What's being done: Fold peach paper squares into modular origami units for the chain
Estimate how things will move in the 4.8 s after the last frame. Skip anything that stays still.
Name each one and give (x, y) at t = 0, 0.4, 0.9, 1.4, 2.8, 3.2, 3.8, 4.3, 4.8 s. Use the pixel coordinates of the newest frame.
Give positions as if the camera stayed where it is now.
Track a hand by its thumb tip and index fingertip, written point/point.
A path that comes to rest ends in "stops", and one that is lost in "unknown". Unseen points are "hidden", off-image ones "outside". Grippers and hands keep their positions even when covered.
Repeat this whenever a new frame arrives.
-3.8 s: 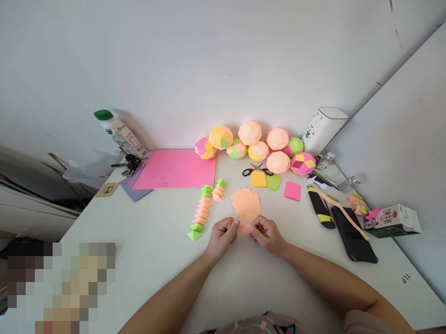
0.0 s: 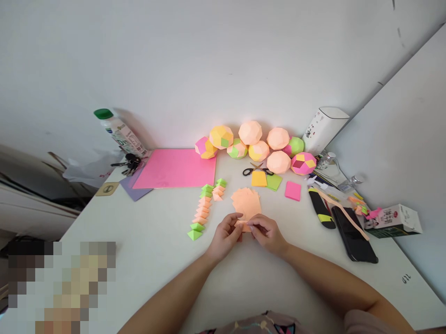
left hand: (244, 223)/(242, 216) (242, 221)/(242, 221) (244, 224)/(244, 224) (244, 224)/(244, 223) (241, 228)/(245, 215) (242, 232)/(246, 217) (240, 232)/(246, 218) (243, 223)/(246, 218) (245, 224)/(246, 220)
right hand: (252, 227)/(247, 227) (251, 233)/(243, 229) (250, 235)/(242, 236) stops

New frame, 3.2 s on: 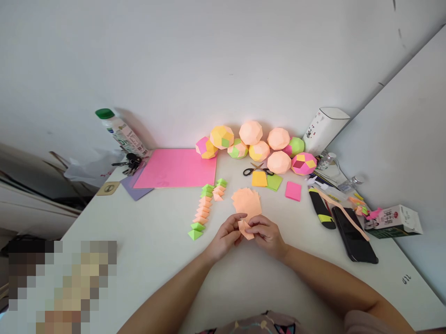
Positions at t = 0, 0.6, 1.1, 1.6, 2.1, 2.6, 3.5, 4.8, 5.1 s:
left hand: (243, 232)/(246, 217) (240, 232)/(246, 218) (244, 223)/(246, 218) stops

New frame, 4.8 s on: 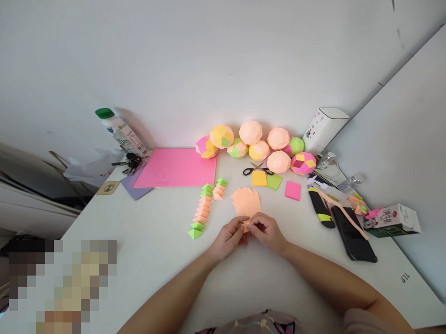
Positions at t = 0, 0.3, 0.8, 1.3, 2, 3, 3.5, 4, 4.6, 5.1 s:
left hand: (245, 225)/(249, 220) (243, 225)/(249, 219) (244, 225)/(249, 218) (245, 227)/(250, 219) (249, 228)/(245, 236) (250, 231)/(247, 240) (250, 230)/(245, 237) (247, 228)/(243, 234) (243, 225)/(246, 221) (244, 225)/(244, 226)
right hand: (249, 225)/(252, 230) (249, 226)/(253, 231) (249, 226)/(252, 231) (249, 226)/(249, 230) (251, 226)/(253, 230) (251, 225)/(254, 228) (248, 228)/(251, 229) (249, 229)/(251, 232) (252, 224)/(248, 224) (253, 222)/(248, 222)

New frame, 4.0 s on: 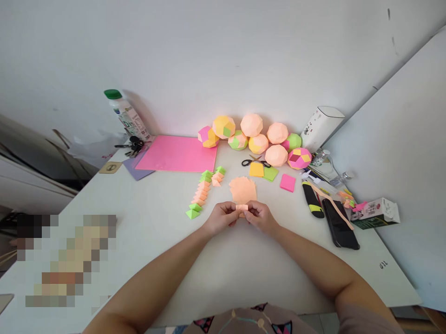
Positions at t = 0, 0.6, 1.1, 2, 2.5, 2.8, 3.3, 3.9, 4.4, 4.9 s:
left hand: (242, 210)/(238, 216) (240, 207)/(242, 205) (240, 208)/(240, 209) (245, 210)/(241, 214) (245, 210)/(242, 214) (242, 209)/(241, 212) (241, 206)/(245, 210) (241, 204)/(245, 201) stops
right hand: (244, 212)/(246, 215) (247, 207)/(244, 208) (248, 206)/(244, 206) (246, 210)/(248, 211) (245, 209)/(247, 212) (248, 206)/(249, 211) (247, 206)/(248, 211) (243, 212)/(241, 213) (245, 209)/(244, 209) (243, 210)/(246, 214)

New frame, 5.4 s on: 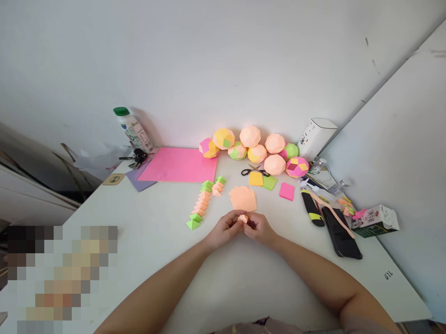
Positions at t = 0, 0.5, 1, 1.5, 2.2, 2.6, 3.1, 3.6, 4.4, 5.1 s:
left hand: (243, 221)/(247, 214) (243, 221)/(246, 211) (242, 225)/(246, 213) (244, 221)/(245, 212) (240, 212)/(237, 218) (241, 215)/(244, 210) (239, 215)/(243, 209) (240, 219)/(244, 209) (243, 223)/(247, 214) (240, 216)/(244, 212)
right hand: (243, 226)/(248, 228) (247, 223)/(251, 227) (245, 224)/(244, 217) (245, 219)/(247, 221) (245, 226)/(243, 223) (244, 224)/(241, 224) (244, 221)/(240, 221) (246, 217)/(247, 216) (244, 226)/(245, 227) (247, 220)/(241, 212)

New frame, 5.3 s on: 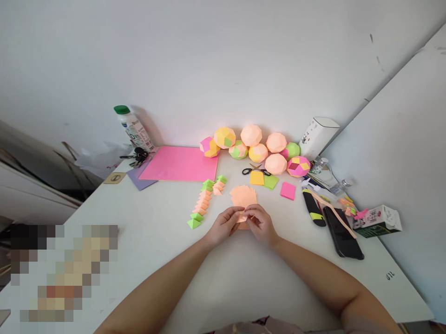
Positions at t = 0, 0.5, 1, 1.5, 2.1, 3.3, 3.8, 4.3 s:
peach origami paper square: (242, 218) (241, 220) (241, 220) (245, 215) (246, 211) hidden (258, 217) (246, 206)
left hand: (240, 212)/(245, 211) (238, 209)/(238, 214) (238, 209)/(236, 212) (239, 215)/(243, 213) (247, 226)/(253, 229) unknown
right hand: (247, 218)/(243, 217) (247, 216)/(244, 217) (246, 217)/(245, 220) (251, 210)/(250, 213) (249, 209)/(249, 212) (192, 237)/(196, 241) outside (244, 217)/(238, 211)

